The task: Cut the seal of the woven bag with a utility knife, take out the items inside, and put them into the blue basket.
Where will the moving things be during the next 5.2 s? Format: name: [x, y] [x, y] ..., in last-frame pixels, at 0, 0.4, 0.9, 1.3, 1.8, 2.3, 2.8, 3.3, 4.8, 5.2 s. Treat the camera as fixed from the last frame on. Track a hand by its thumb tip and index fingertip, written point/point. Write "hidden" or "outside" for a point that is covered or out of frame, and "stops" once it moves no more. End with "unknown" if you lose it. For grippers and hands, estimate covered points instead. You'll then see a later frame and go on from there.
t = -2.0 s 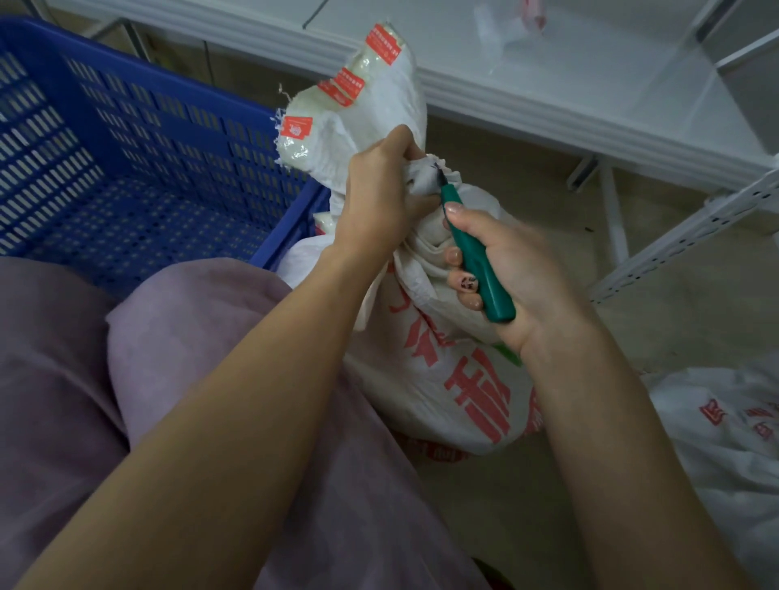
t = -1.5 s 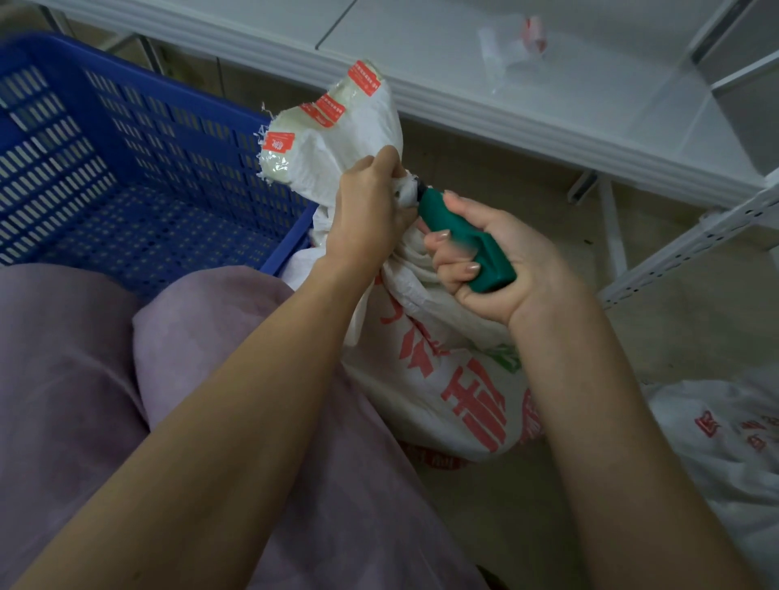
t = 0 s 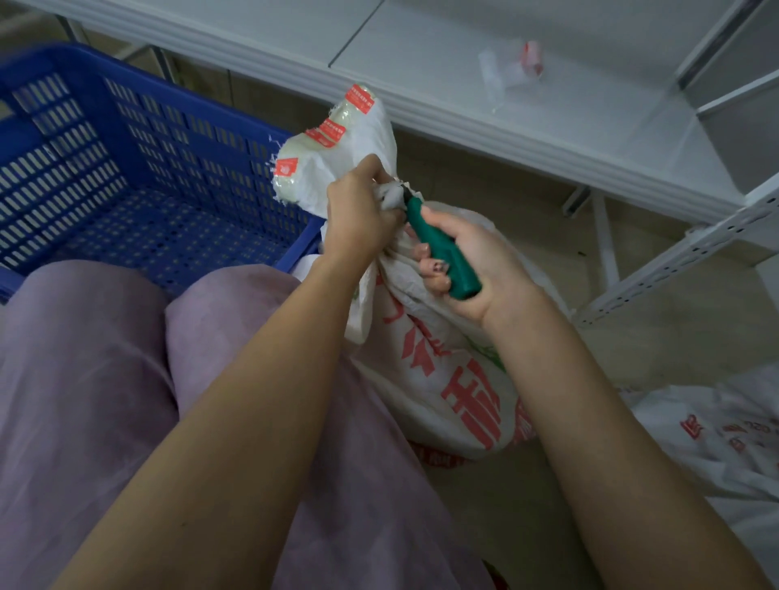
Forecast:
white woven bag with red and green print: [414, 322] [413, 318] [434, 313] [430, 307] [420, 303] [427, 315] [442, 323] [447, 333] [479, 248] [505, 263]
green utility knife: [439, 246] [431, 246] [512, 185] [465, 185] [449, 186] [474, 219] [506, 236] [498, 255] outside outside
left hand: [391, 201]/[382, 190] [404, 197]/[397, 194] [437, 227]/[415, 208] [417, 202]/[392, 184] [425, 207]/[405, 181] [412, 216]/[406, 191] [425, 283]/[423, 288] [441, 294]/[432, 302] outside outside
right hand: [414, 213]/[407, 236] [422, 199]/[421, 228] [503, 154]/[488, 175] [453, 168]/[447, 176] [404, 176]/[428, 179] [429, 206]/[458, 211] [464, 216]/[485, 233] [453, 247]/[480, 247] outside outside

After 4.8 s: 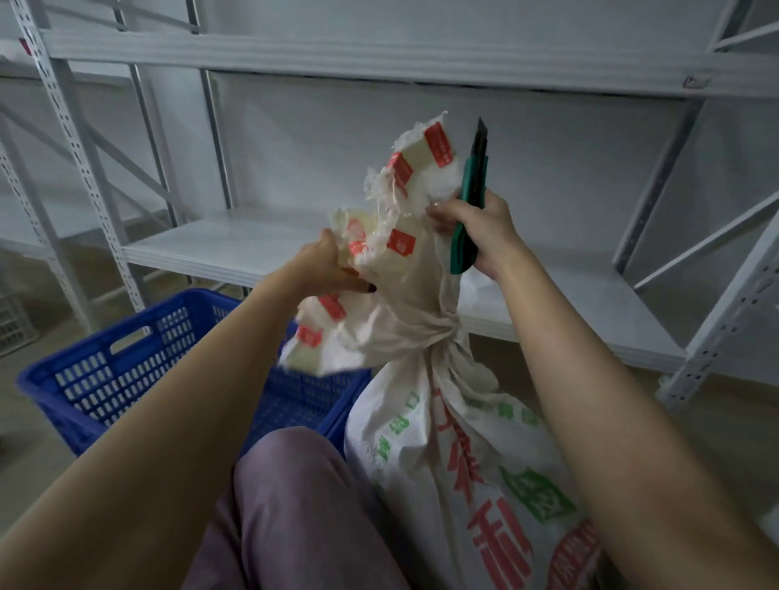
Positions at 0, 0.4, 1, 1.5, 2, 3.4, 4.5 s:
white woven bag with red and green print: [444, 408] [453, 416] [465, 359] [480, 218] [445, 356] [420, 429] [409, 439]
green utility knife: [470, 201] [554, 200] [629, 163] outside [534, 255] [460, 398] [458, 420]
left hand: [373, 286]/[340, 260] [405, 206]/[411, 207] [402, 88]/[418, 79] outside [350, 180]/[365, 177] [388, 382]/[387, 372] [379, 405]/[386, 395]
right hand: [430, 208]/[445, 203] [513, 192]/[532, 198] [574, 120]/[570, 146] outside [495, 240]/[499, 241] [426, 373]/[429, 383] [419, 408]/[429, 413]

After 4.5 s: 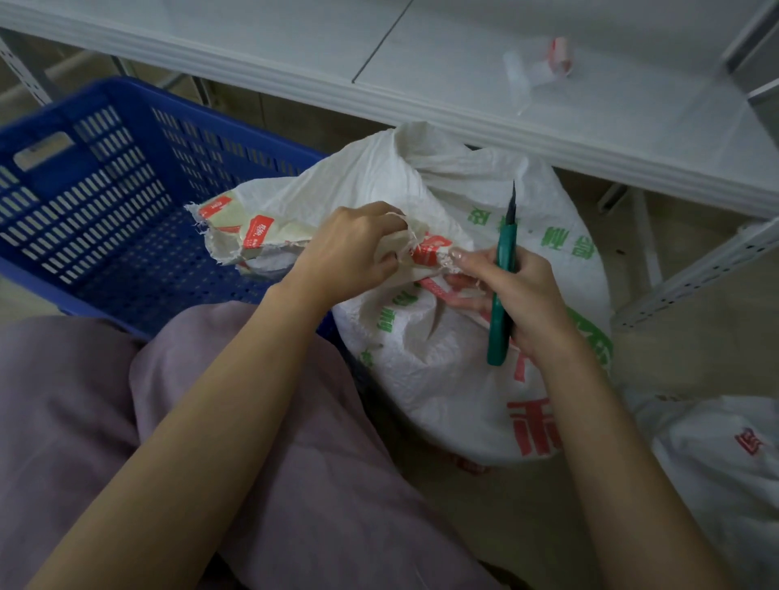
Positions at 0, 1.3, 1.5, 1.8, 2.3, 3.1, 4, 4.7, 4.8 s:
white woven bag with red and green print: [432, 298] [447, 291] [450, 297] [454, 295] [451, 295] [446, 302] [438, 303] [447, 306] [446, 306]
green utility knife: [504, 277] [553, 281] [529, 264] [515, 254] [501, 251] [467, 263] [477, 286] [464, 282] [461, 283]
left hand: [393, 254]/[402, 239] [423, 246]/[430, 243] [429, 243]/[433, 240] [429, 247]/[432, 243] [426, 256]/[430, 246] [397, 279]/[400, 278] [385, 283]/[396, 281] [382, 292]/[387, 280] [380, 292]/[386, 279]
right hand: [450, 260]/[462, 266] [522, 245]/[509, 259] [515, 258]/[496, 239] [511, 257]/[506, 240] [493, 245]/[480, 229] [465, 259]/[462, 260] [475, 290]/[465, 275] [458, 279]/[446, 266] [456, 277]/[443, 265]

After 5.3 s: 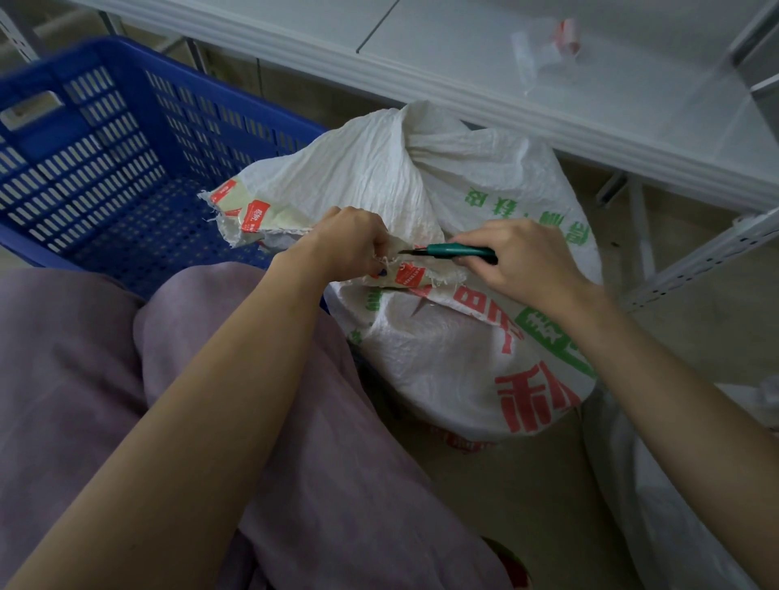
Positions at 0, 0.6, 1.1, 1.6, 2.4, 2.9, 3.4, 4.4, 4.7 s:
white woven bag with red and green print: [444, 280] [444, 284] [443, 275] [455, 273] [438, 291] [427, 277] [426, 276] [431, 280] [434, 284]
green utility knife: [460, 252] [480, 224] [536, 194] [584, 194] [450, 195] [465, 163] [468, 171] [478, 188] [478, 171]
left hand: [381, 265]/[381, 254] [407, 230]/[403, 222] [409, 219]/[410, 185] [411, 231]/[398, 210] [379, 208]/[370, 188] [346, 166]/[347, 164] [369, 183]/[357, 177] [357, 197]/[357, 199] [381, 218]/[363, 224]
right hand: [453, 251]/[441, 237] [445, 240]/[464, 214] [484, 219]/[509, 208] [556, 201]/[564, 196] [410, 219]/[403, 190] [419, 174]/[442, 169] [421, 175]/[430, 171] [448, 194]/[453, 187] [452, 181]/[458, 175]

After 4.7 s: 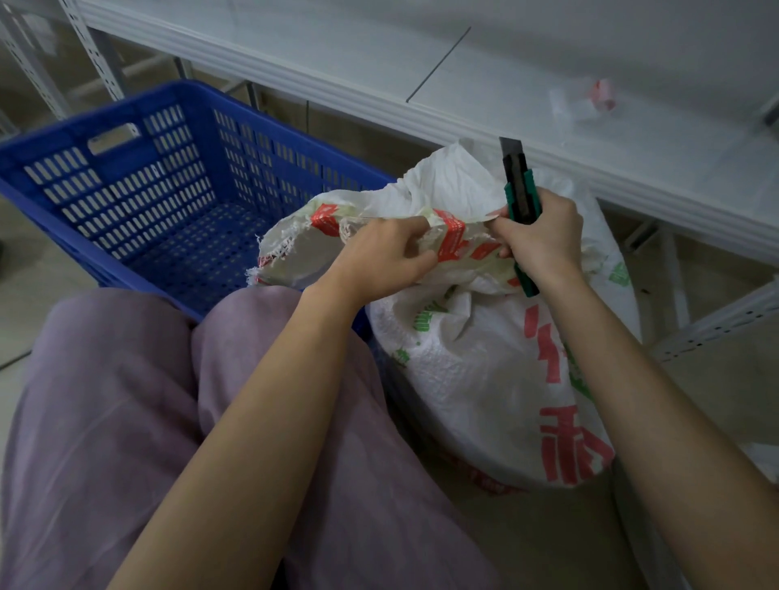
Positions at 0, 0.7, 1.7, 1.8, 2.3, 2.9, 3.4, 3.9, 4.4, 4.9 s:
white woven bag with red and green print: [475, 316] [478, 314] [479, 325] [479, 325] [473, 327] [469, 331] [476, 305] [489, 299] [510, 300] [546, 305]
green utility knife: [522, 213] [517, 233] [458, 259] [449, 255] [496, 286] [469, 238] [578, 189] [620, 235] [727, 228] outside
left hand: [429, 250]/[412, 255] [434, 254]/[423, 214] [419, 267]/[424, 221] [415, 264]/[421, 220] [411, 261]/[420, 201] [415, 237]/[406, 199] [421, 218]/[400, 174] [402, 187]/[401, 163] [473, 197]/[474, 183] [507, 196]/[511, 183]
right hand: [496, 221]/[502, 216] [497, 244]/[498, 243] [459, 260]/[473, 261] [450, 258]/[465, 253] [488, 287]/[503, 277] [437, 255]/[454, 244] [542, 203]/[563, 196] [592, 232]/[613, 227] [696, 224]/[705, 223] [778, 205]/outside

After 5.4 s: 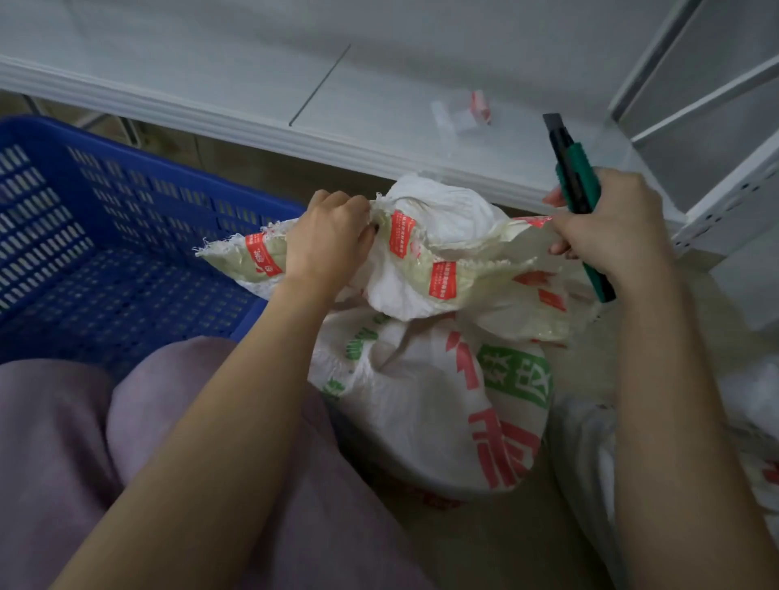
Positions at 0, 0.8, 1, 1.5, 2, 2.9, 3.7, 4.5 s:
white woven bag with red and green print: [420, 328] [410, 331] [389, 333] [389, 338] [403, 346] [408, 344] stops
green utility knife: [581, 204] [504, 182] [429, 236] [469, 221] [462, 333] [416, 309] [428, 318] [488, 265]
left hand: [365, 216]/[353, 211] [357, 216]/[351, 221] [332, 207]/[333, 212] [390, 243]/[379, 219] [384, 299]/[385, 260] [374, 300]/[395, 252] [374, 300]/[394, 260] [366, 254]/[366, 222]
right hand: [565, 214]/[551, 194] [451, 183]/[468, 181] [398, 226]/[399, 235] [437, 216]/[444, 223] [422, 298]/[437, 332] [405, 314]/[415, 309] [419, 331]/[427, 329] [434, 261]/[458, 266]

